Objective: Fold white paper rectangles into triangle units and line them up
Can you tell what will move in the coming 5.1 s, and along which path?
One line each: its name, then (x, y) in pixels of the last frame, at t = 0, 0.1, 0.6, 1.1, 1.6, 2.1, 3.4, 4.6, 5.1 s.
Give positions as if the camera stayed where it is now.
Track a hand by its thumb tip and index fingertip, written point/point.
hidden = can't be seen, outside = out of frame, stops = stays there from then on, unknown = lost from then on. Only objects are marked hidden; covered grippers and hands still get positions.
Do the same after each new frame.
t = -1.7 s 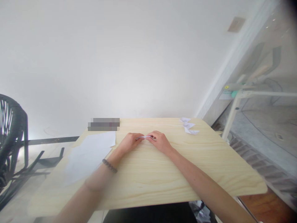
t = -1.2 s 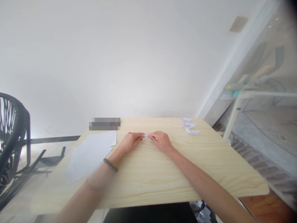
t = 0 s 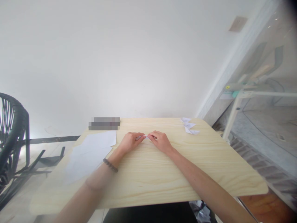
right hand: (149, 136)/(148, 138) (149, 137)/(148, 138) (149, 137)/(147, 138) (149, 137)/(147, 138) (150, 136)/(147, 137) (150, 136)/(149, 137) (152, 133)/(150, 132) (151, 135)/(149, 134) (151, 136)/(148, 136)

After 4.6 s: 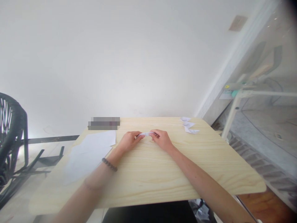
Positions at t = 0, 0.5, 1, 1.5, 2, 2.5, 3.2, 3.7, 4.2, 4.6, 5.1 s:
right hand: (150, 134)/(149, 134) (150, 135)/(147, 136) (149, 136)/(147, 136) (149, 137)/(147, 138) (150, 136)/(148, 139) (151, 133)/(149, 135) (150, 135)/(149, 139) (149, 136)/(149, 140) (151, 134)/(150, 139) (149, 138)/(148, 143) (148, 138)/(149, 144)

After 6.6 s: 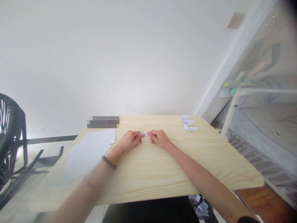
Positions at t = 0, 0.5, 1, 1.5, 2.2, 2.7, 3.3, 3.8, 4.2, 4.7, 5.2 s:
left hand: (144, 136)/(142, 142) (142, 132)/(144, 137) (142, 136)/(145, 132) (142, 136)/(145, 132) (143, 136)/(144, 136) (143, 137)/(145, 137) (142, 135)/(142, 135) (141, 133)/(142, 134) (142, 134)/(144, 129) (141, 135)/(142, 132) (142, 136)/(145, 137)
right hand: (149, 134)/(149, 140) (149, 133)/(147, 137) (148, 137)/(146, 133) (147, 137)/(146, 132) (148, 136)/(146, 136) (147, 137)/(145, 138) (149, 135)/(148, 135) (149, 134)/(149, 133) (152, 132)/(148, 128) (151, 132)/(147, 129) (152, 133)/(148, 133)

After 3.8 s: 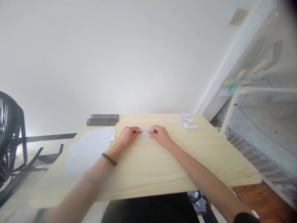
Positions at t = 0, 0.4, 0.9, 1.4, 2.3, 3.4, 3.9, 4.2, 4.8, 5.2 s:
left hand: (141, 131)/(141, 132) (142, 132)/(144, 127) (141, 133)/(142, 130) (142, 134)/(144, 135) (139, 133)/(142, 132) (142, 134)/(143, 132) (144, 135)/(144, 133) stops

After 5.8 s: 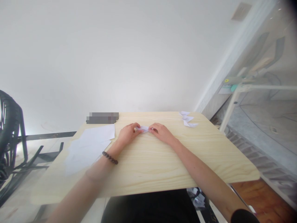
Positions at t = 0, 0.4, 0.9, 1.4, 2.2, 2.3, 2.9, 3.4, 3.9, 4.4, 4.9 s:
white folded paper triangle unit: (144, 129) (145, 129) (144, 130) (144, 130) (141, 132) (141, 132) (141, 132) (144, 127) (144, 129) (145, 129) (160, 127)
right hand: (151, 131)/(149, 131) (153, 128)/(149, 127) (150, 129)/(148, 129) (150, 129)/(147, 128) (149, 133)/(146, 132) (149, 133)/(146, 132) (149, 131)/(146, 131) (152, 127)/(149, 126) (152, 127)/(149, 127) (153, 127)/(151, 127) (168, 125)/(167, 127)

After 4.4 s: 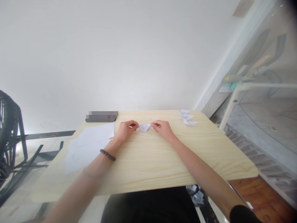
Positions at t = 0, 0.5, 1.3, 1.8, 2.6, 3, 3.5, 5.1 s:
white folded paper triangle unit: (145, 128) (159, 126) (190, 127) stops
left hand: (139, 126)/(139, 127) (142, 130)/(143, 127) (146, 133)/(146, 126) unknown
right hand: (152, 125)/(150, 126) (167, 124)/(166, 125) (199, 127)/(198, 126) (198, 123)/(200, 124) (194, 121)/(194, 120) (196, 121)/(195, 121) (196, 119)/(196, 118) (194, 127)/(195, 126)

